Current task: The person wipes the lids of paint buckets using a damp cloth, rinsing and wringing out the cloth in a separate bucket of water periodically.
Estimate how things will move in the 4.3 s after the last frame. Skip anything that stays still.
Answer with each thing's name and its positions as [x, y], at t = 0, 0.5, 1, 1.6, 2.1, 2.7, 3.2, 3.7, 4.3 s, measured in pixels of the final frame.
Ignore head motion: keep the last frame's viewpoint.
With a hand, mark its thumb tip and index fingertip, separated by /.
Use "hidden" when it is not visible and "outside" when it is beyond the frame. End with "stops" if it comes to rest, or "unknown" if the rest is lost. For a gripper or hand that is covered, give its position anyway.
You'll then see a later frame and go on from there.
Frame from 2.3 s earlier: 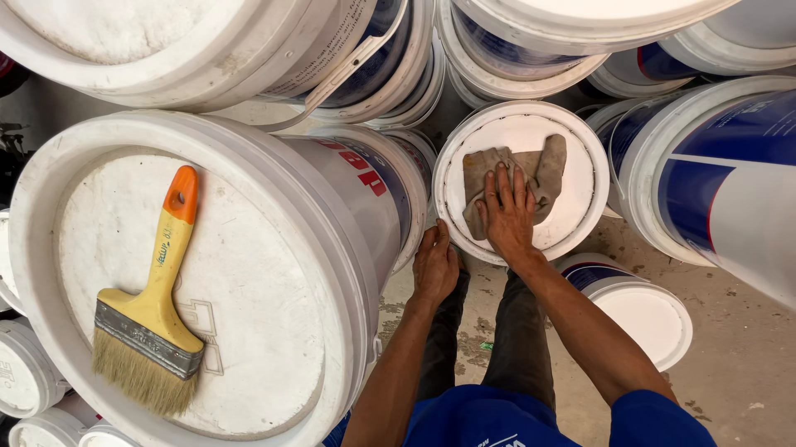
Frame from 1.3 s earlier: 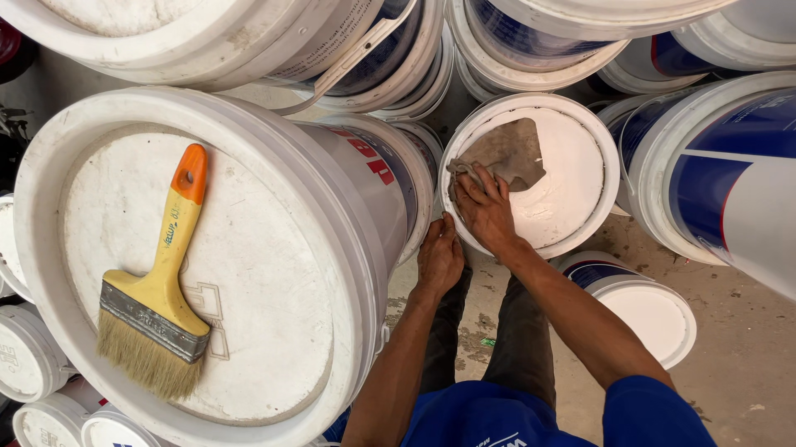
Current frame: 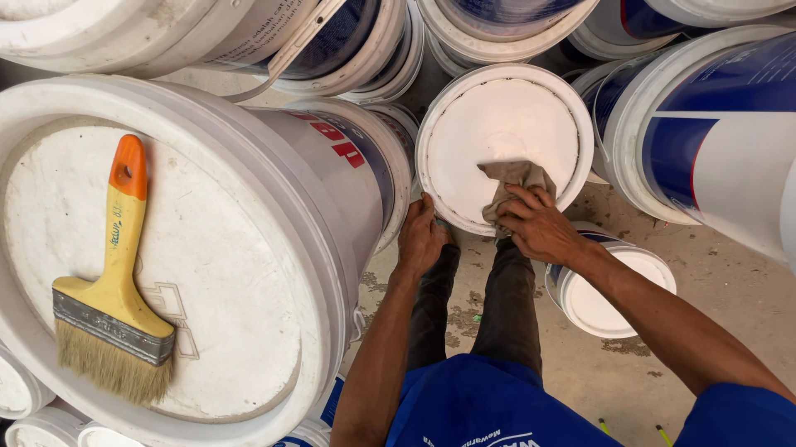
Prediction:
gray-brown cleaning cloth: [516, 189] [510, 198] [526, 200] [526, 187] [576, 162] [551, 144] [557, 160] [553, 162] [546, 151]
left hand: [435, 223]/[425, 188] [432, 221]/[425, 189] [432, 220]/[425, 190] [439, 219]/[424, 191] [442, 221]/[424, 193] [444, 220]/[425, 194] [441, 223]/[424, 194] [433, 209]/[428, 204] [418, 214]/[424, 215]
right hand: [508, 226]/[496, 224] [501, 230]/[494, 227] [510, 229]/[522, 225] [503, 228]/[513, 228] [552, 195]/[554, 195] [531, 141]/[555, 112] [536, 157]/[568, 132] [536, 161]/[567, 137] [532, 159]/[562, 131]

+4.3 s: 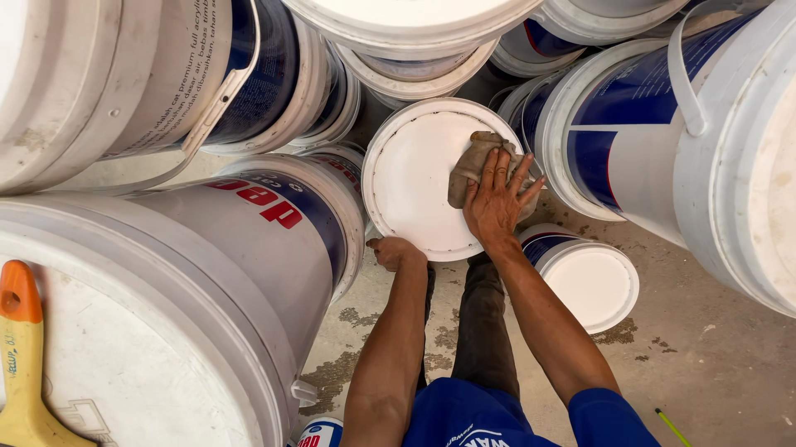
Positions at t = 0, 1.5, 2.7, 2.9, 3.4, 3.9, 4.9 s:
gray-brown cleaning cloth: [485, 169] [463, 144] [442, 142] [434, 137] [411, 148] [443, 132] [469, 143]
right hand: [474, 178]/[496, 148] [439, 152]/[438, 124] [399, 148]/[414, 127] [427, 153]/[424, 129] [397, 169]/[388, 156] [427, 144]/[434, 123] [448, 144]/[461, 122]

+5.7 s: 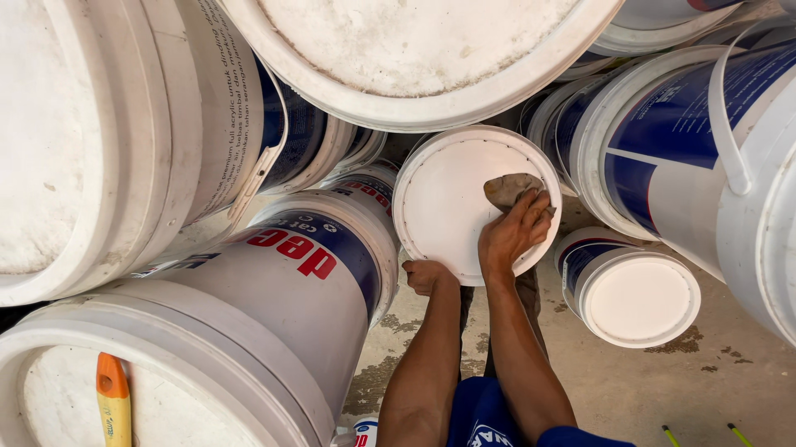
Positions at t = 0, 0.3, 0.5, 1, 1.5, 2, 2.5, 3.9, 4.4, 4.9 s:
gray-brown cleaning cloth: [514, 194] [465, 166] [503, 176] [508, 187] [514, 191] [425, 200] [426, 244] [403, 175] [476, 128] [514, 240]
left hand: [407, 267]/[424, 262] [412, 265]/[429, 263] [411, 264]/[424, 266] [409, 266]/[425, 263] [405, 260]/[423, 258] [407, 251]/[418, 251] [396, 298]/[402, 304] [425, 252]/[422, 249] [413, 263]/[428, 260] [404, 270]/[417, 265]
right hand: [511, 210]/[536, 189] [456, 173]/[456, 147] [510, 190]/[504, 161] [503, 203]/[526, 182] [501, 211]/[513, 183] [405, 233]/[397, 204] [415, 283]/[400, 271] [380, 222]/[369, 202] [467, 140]/[467, 118] [504, 258]/[533, 239]

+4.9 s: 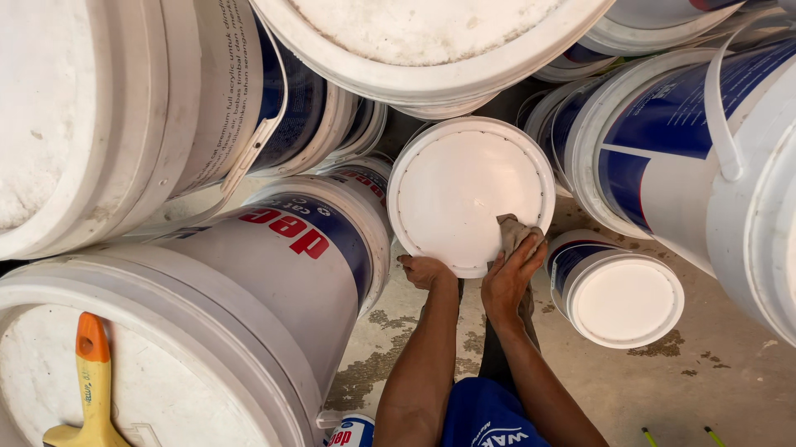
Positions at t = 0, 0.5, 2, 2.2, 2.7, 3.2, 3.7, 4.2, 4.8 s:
gray-brown cleaning cloth: [515, 233] [524, 166] [454, 252] [523, 218] [500, 300] hidden outside hidden outside
left hand: [402, 261]/[415, 257] [407, 250]/[416, 248] [410, 274]/[411, 278] [418, 275]/[418, 276] [485, 287]/[470, 268] unknown
right hand: [504, 251]/[534, 233] [527, 181]/[528, 158] [442, 281]/[428, 268] [516, 230]/[505, 210] [516, 302]/[500, 279] unknown

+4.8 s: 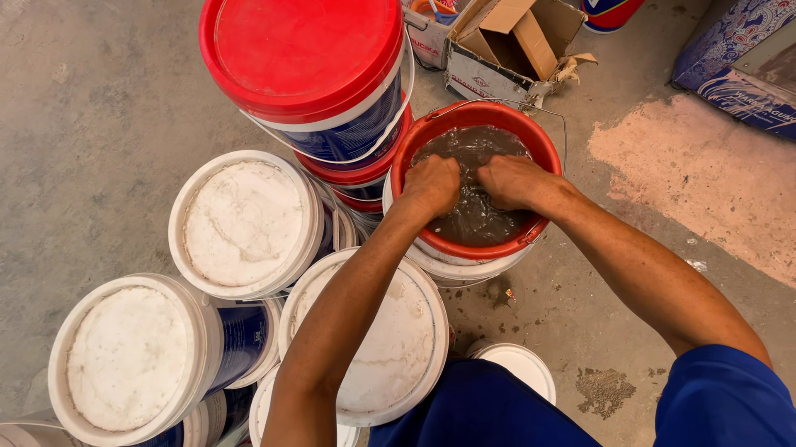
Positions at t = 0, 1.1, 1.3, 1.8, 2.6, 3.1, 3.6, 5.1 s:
gray-brown cleaning cloth: [470, 186] [481, 160] [489, 142] [466, 186] [475, 185] [487, 192] [489, 169] [511, 197]
left hand: [449, 178]/[450, 182] [486, 156]/[481, 156] [495, 92]/[499, 113] [448, 178]/[442, 177] [462, 129]/[477, 152] [516, 197]/[498, 170] [504, 195]/[427, 146] [512, 218]/[508, 207]
right hand: [499, 197]/[488, 190] [484, 190]/[483, 107] [458, 206]/[475, 111] [488, 200]/[467, 182] [486, 206]/[480, 194] [489, 190]/[477, 157] [487, 172]/[489, 149] [524, 223]/[492, 176]

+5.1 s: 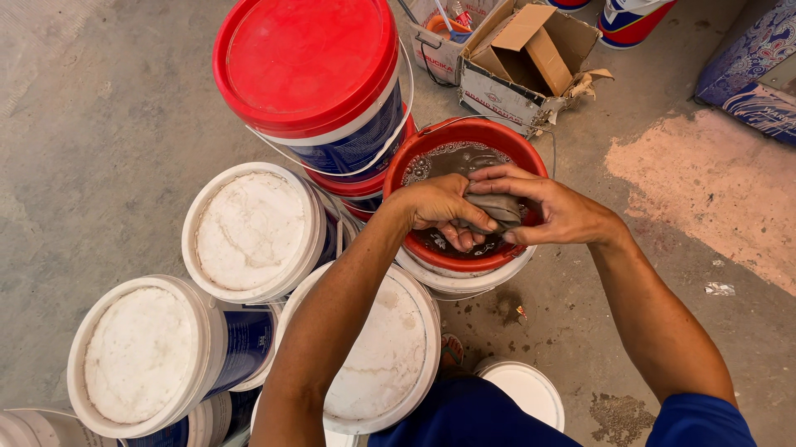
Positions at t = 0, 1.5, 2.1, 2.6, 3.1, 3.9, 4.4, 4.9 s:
gray-brown cleaning cloth: [493, 212] [473, 192] [478, 181] [479, 177] [433, 175] outside outside outside
left hand: [494, 233]/[493, 222] [470, 192]/[459, 189] [464, 168]/[459, 163] [464, 165]/[461, 163] [437, 204]/[439, 175] outside outside outside
right hand: [503, 238]/[472, 192] [483, 182]/[483, 179] [484, 189]/[486, 193] [472, 211]/[473, 209] [458, 176]/[461, 149] outside outside outside

